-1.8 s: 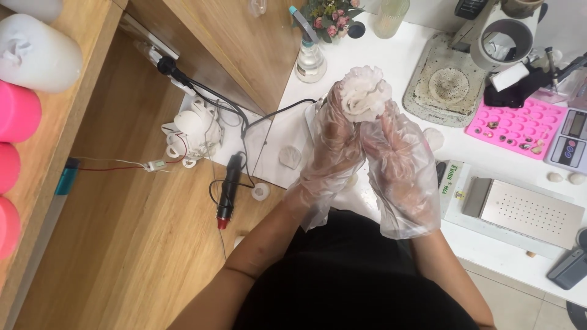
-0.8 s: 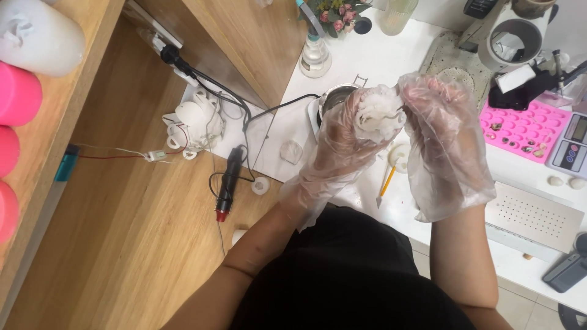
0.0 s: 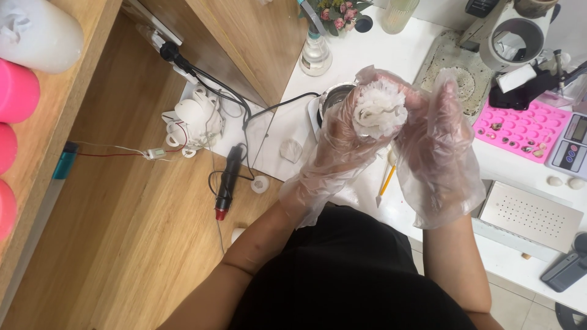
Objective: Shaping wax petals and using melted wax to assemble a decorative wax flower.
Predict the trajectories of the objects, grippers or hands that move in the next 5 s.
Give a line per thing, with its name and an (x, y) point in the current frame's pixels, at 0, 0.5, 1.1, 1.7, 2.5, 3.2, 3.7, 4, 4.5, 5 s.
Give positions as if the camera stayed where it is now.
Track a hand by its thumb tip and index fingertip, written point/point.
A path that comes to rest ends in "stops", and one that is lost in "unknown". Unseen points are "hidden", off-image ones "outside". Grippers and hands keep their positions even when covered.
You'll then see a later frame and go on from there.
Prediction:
white wax flower: (380, 109) (377, 99) (386, 95) (378, 106) (389, 115) (371, 120) (328, 130) (291, 133) (219, 148) (304, 123)
left hand: (400, 128)/(389, 98) (390, 126)/(379, 86) (403, 121)/(391, 83) (396, 133)/(398, 113) (411, 150)/(404, 115) (393, 151)/(371, 105) (354, 148)/(343, 119) (322, 146)/(308, 126) (240, 150)/(232, 134) (301, 126)/(315, 133)
right hand: (453, 83)/(386, 82) (428, 101)/(400, 88) (371, 144)/(383, 125) (379, 137)/(385, 115) (384, 143)/(401, 116) (371, 147)/(376, 124) (374, 140)/(375, 133) (383, 140)/(383, 133) (376, 156)/(381, 158) (380, 163)/(383, 164)

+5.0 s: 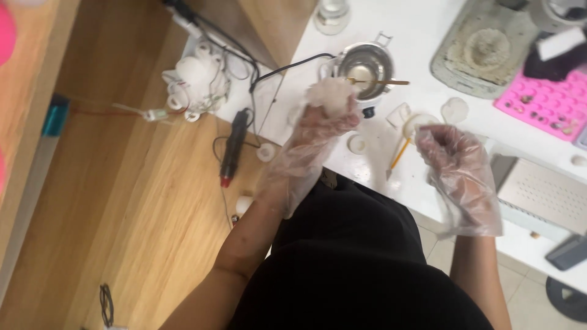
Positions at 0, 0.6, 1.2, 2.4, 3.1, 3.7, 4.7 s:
white wax flower: (331, 95) (495, 106) (508, 94) (401, 58) (322, 68) (351, 58) (378, 54)
long gold spoon: (380, 82) (380, 82) (380, 82) hidden (385, 87) (454, 67) (432, 65)
left hand: (327, 99)/(343, 107) (486, 113)/(510, 117) (493, 116)/(499, 88) (391, 72)/(412, 47) (315, 71)/(332, 57) (340, 55)/(361, 47) (371, 52)/(387, 45)
right hand: (414, 145)/(417, 145) (465, 131)/(480, 116) (500, 125)/(527, 120) (484, 74)/(480, 80) (403, 86)/(404, 101) (495, 72)/(483, 96) (469, 74)/(472, 105)

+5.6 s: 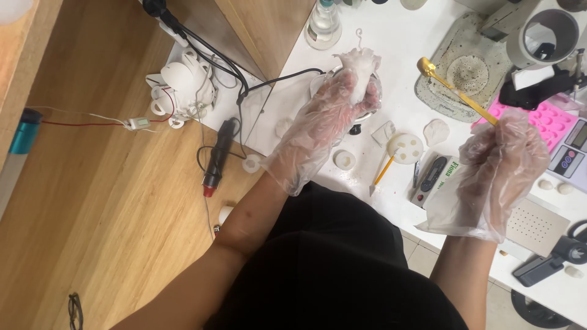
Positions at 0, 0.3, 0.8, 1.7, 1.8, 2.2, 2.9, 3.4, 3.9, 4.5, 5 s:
white wax flower: (360, 71) (364, 75) (368, 78) (370, 85) (373, 87) (397, 97) outside outside outside outside outside
long gold spoon: (461, 94) (463, 97) (459, 101) (383, 108) (380, 106) (368, 99) (349, 88) stops
left hand: (351, 77)/(376, 68) (349, 78)/(374, 77) (360, 87)/(373, 88) (371, 108)/(372, 76) (373, 109)/(374, 79) (380, 127)/(386, 89) (515, 189)/(545, 151) (580, 47)/outside outside (578, 9)/outside (558, 16)/outside
right hand: (510, 119)/(495, 147) (511, 123)/(498, 149) (506, 121)/(490, 149) (393, 106)/(389, 120) (388, 107)/(386, 120) (375, 119)/(386, 112) (510, 200)/(510, 194) (544, 213)/(536, 208) (538, 189)/(529, 186) (528, 175)/(525, 170) (521, 173)/(516, 170)

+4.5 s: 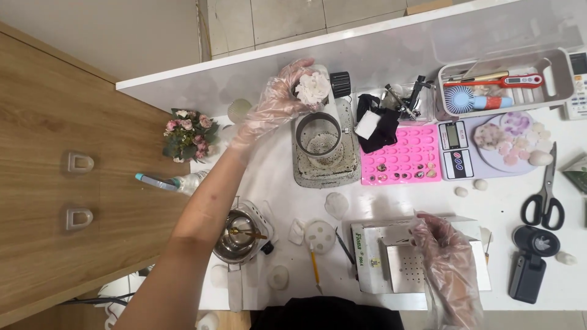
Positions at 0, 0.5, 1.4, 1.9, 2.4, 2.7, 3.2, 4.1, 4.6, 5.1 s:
white wax flower: (313, 88) (324, 100) (324, 100) hidden hidden hidden hidden hidden hidden hidden
long gold spoon: (249, 234) (249, 234) (249, 234) (249, 234) (249, 234) (266, 237) (277, 227) (252, 260) (245, 269) (262, 248)
white wax petal: (220, 275) (220, 275) (220, 275) (220, 275) (239, 269) (234, 280) outside (226, 274) (230, 269) (216, 279)
left hand: (322, 112)/(318, 70) (315, 122)/(309, 68) (192, 196)/(196, 179) outside/(184, 314) (241, 276)/(230, 278) (236, 285)/(226, 283) outside/(190, 327) (228, 298)/(198, 279) (226, 297)/(209, 276) (216, 293)/(219, 275)
right hand: (417, 227)/(418, 216) (416, 223)/(416, 216) (403, 242)/(404, 234) (309, 301)/(313, 287) (271, 247)/(283, 254) (266, 244)/(279, 252) (277, 228)/(288, 239) (259, 268)/(269, 282) (249, 279)/(263, 295) (260, 257)/(271, 273)

